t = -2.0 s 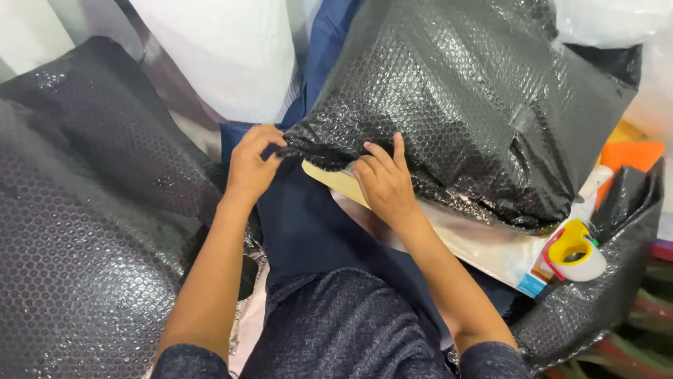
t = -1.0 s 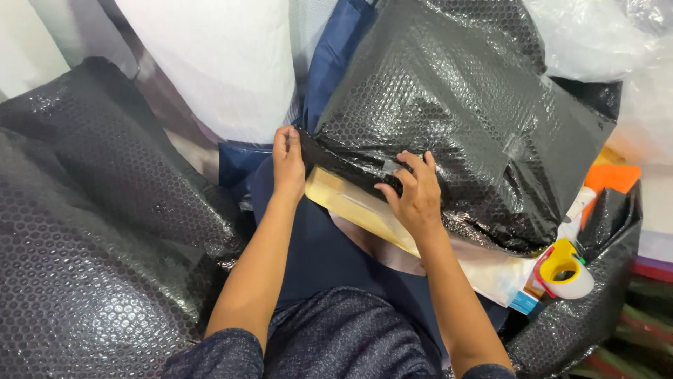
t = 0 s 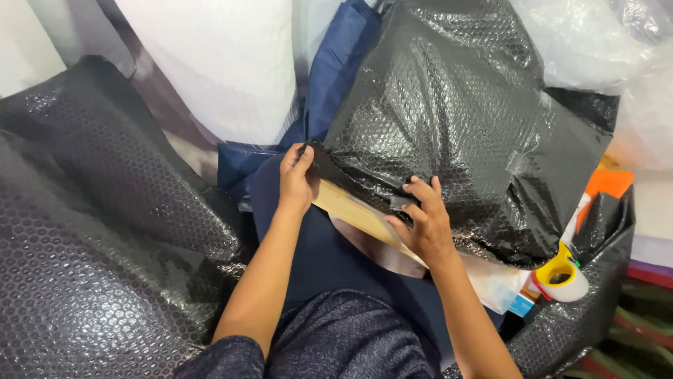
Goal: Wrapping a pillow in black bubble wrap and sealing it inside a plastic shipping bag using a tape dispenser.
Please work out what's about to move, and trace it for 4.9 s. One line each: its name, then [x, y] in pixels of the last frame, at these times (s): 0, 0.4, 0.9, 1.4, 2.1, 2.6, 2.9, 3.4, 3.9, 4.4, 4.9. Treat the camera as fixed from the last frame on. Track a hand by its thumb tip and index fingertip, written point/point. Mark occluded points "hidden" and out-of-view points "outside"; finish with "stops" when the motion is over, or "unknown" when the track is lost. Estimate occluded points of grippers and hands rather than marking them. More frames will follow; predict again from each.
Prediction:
pillow wrapped in black bubble wrap: [465, 128] [449, 126] [452, 128] [455, 129] [462, 132] [470, 134] [467, 135] [464, 136] [464, 137] [467, 133] [471, 132]
small piece of clear tape: [401, 201] [424, 188] [399, 183] hidden hidden [398, 208] [401, 204] [401, 202] [421, 204] [417, 205] [425, 198]
left hand: [309, 145]/[315, 149] [301, 143]/[307, 152] [297, 153]/[305, 155] [311, 206]/[309, 171] [313, 168]/[315, 164] [310, 165]/[308, 164] [305, 159]/[304, 160] [307, 182]/[299, 163] [298, 140]/[299, 147] [301, 133]/[305, 143] [294, 132]/[300, 142]
right hand: [383, 213]/[406, 207] [397, 209]/[433, 195] [385, 192]/[407, 189] [356, 204]/[364, 202] [363, 208]/[370, 208] [394, 207]/[402, 210] [399, 203]/[409, 203] [395, 201]/[412, 202] [406, 202]/[426, 209] [401, 202]/[419, 211] [411, 197]/[427, 203]

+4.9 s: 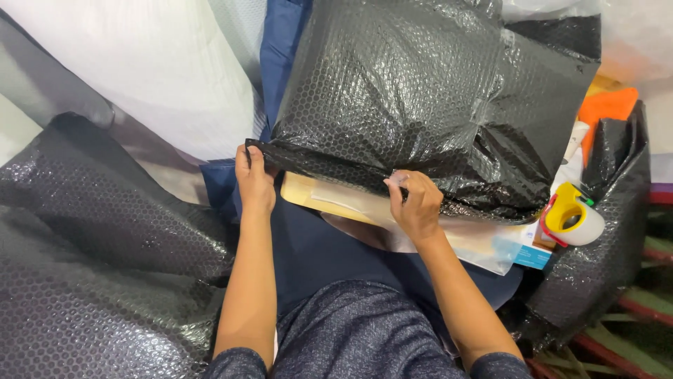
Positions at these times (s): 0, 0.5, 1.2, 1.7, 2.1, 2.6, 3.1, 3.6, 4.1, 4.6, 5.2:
pillow wrapped in black bubble wrap: [431, 93] [436, 95] [429, 97] [433, 82] [423, 99] [424, 105] [424, 117] [419, 123] [420, 123] [414, 119] [416, 116]
small piece of clear tape: [397, 177] [396, 176] [394, 172] [399, 171] [399, 185] [410, 183] [313, 190] [300, 189] [291, 165] [290, 157] [284, 158]
left hand: [251, 142]/[262, 150] [257, 138]/[270, 145] [260, 155]/[259, 154] [260, 151]/[264, 152] [264, 158]/[270, 161] [285, 173]/[284, 169] [285, 172]/[290, 173] [295, 169]/[300, 175] [297, 170]/[298, 176] [296, 174]/[294, 173] [296, 170]/[293, 166]
right hand: [383, 178]/[401, 182] [386, 175]/[400, 179] [385, 172]/[399, 175] [385, 181]/[399, 184] [392, 187]/[404, 190] [399, 195]/[415, 192] [313, 205]/[319, 194] [307, 206]/[309, 192] [300, 170]/[299, 163] [298, 161]/[299, 153] [293, 165]/[294, 153]

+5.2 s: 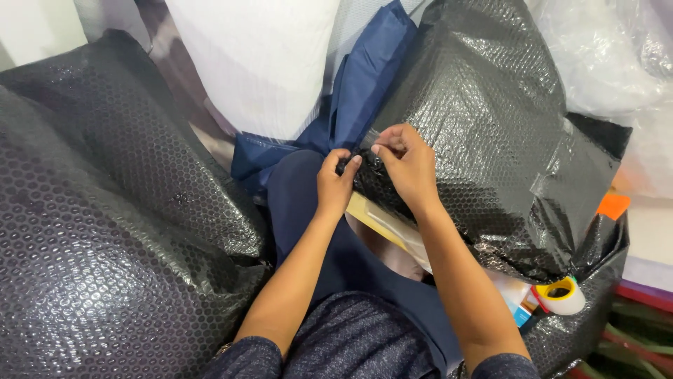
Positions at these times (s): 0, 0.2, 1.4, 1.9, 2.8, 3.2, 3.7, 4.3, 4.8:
left hand: [358, 157]/[353, 154] [349, 161]/[346, 156] [359, 156]/[357, 157] [359, 155]/[358, 151] [363, 154]/[349, 146] [367, 154]/[363, 150] [358, 150]/[366, 149] [356, 148]/[364, 147] [367, 146]/[362, 146]
right hand: [376, 148]/[381, 138] [374, 160]/[378, 142] [381, 143]/[385, 143] [374, 147]/[376, 144] [378, 141]/[378, 142] [371, 148]/[371, 147] [368, 152]/[372, 152] [370, 151]/[376, 151] [370, 151]/[377, 148]

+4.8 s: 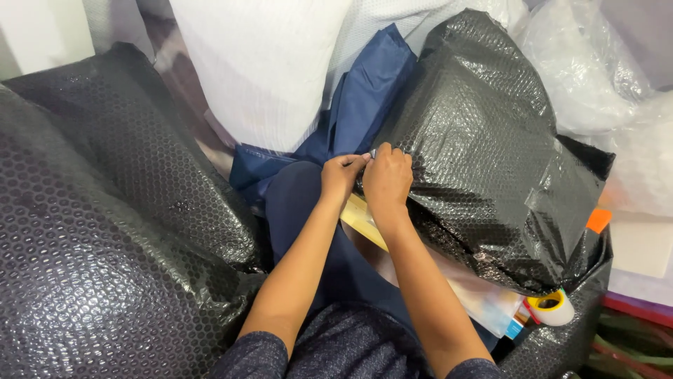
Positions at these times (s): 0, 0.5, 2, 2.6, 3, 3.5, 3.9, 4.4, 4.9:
pillow wrapped in black bubble wrap: [478, 161] [480, 160] [492, 162] [493, 178] [484, 187] [495, 196] [482, 194] [479, 202] [466, 203]
left hand: [370, 159]/[365, 159] [370, 160]/[365, 161] [355, 157]/[357, 147] [360, 175]/[367, 157] [375, 181]/[363, 154] [389, 168]/[374, 141] [347, 153]/[328, 139] [364, 153]/[327, 144] [455, 202]/[390, 186]
right hand: [373, 164]/[380, 161] [375, 168]/[384, 157] [371, 195]/[375, 167] [366, 199]/[373, 162] [455, 218]/[474, 201] [540, 271]/[553, 277] [538, 265]/[534, 276] [532, 281]/[525, 290] [520, 243]/[522, 251]

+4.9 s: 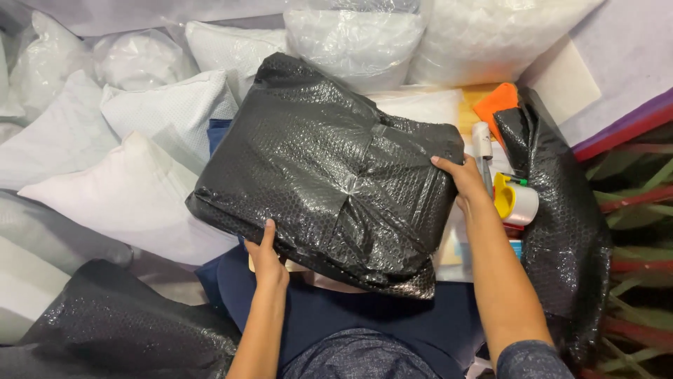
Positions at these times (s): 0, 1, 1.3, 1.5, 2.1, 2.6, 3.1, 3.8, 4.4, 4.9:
pillow wrapped in black bubble wrap: [328, 179] [304, 162] [305, 173] [296, 187] [341, 168] [340, 186] [339, 174] [339, 171] [338, 175] [337, 177]
left hand: [273, 207]/[244, 228] [229, 174]/[210, 169] [238, 189]/[222, 179] [237, 195]/[215, 184] [286, 119]/[277, 73] [233, 208]/[205, 203] [236, 181]/[226, 179] [223, 230]/[211, 218] [218, 239]/[221, 241] [222, 240]/[219, 238]
right hand: [427, 156]/[453, 153] [431, 231]/[434, 228] [354, 165]/[372, 146] [344, 189]/[362, 165] [361, 241]/[389, 225] [454, 178]/[472, 167] [447, 185]/[470, 178] [437, 222]/[472, 204] [463, 239]/[480, 222] [469, 243]/[482, 230]

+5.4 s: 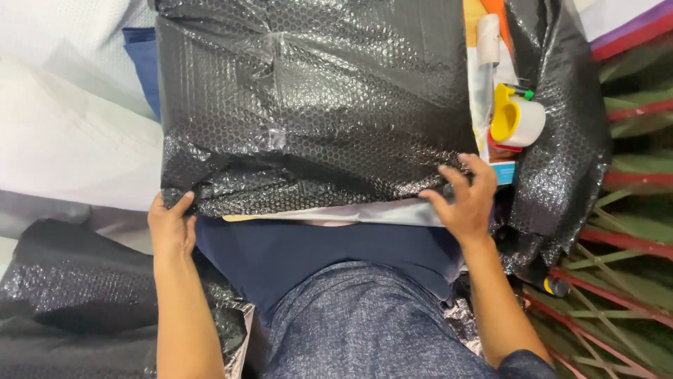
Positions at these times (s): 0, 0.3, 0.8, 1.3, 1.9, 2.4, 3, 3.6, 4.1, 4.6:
pillow wrapped in black bubble wrap: [316, 97] [308, 96] [306, 98] [311, 91] [311, 97] [305, 96] [306, 106] [304, 96] [320, 80] [324, 81]
left hand: [192, 194]/[176, 189] [189, 197]/[163, 190] [119, 188]/[150, 180] [174, 170]/[170, 165] [189, 159]/[181, 161] [168, 199]/[165, 194] [144, 211]/[125, 205] [297, 204]/[298, 198] [298, 169]/[296, 168] [292, 167]/[292, 167]
right hand: [419, 191]/[441, 168] [415, 179]/[412, 175] [446, 139]/[473, 126] [455, 127]/[467, 114] [443, 132]/[471, 110] [377, 206]/[378, 180] [416, 200]/[411, 189] [438, 169]/[430, 168] [485, 180]/[475, 177] [475, 158]/[475, 155]

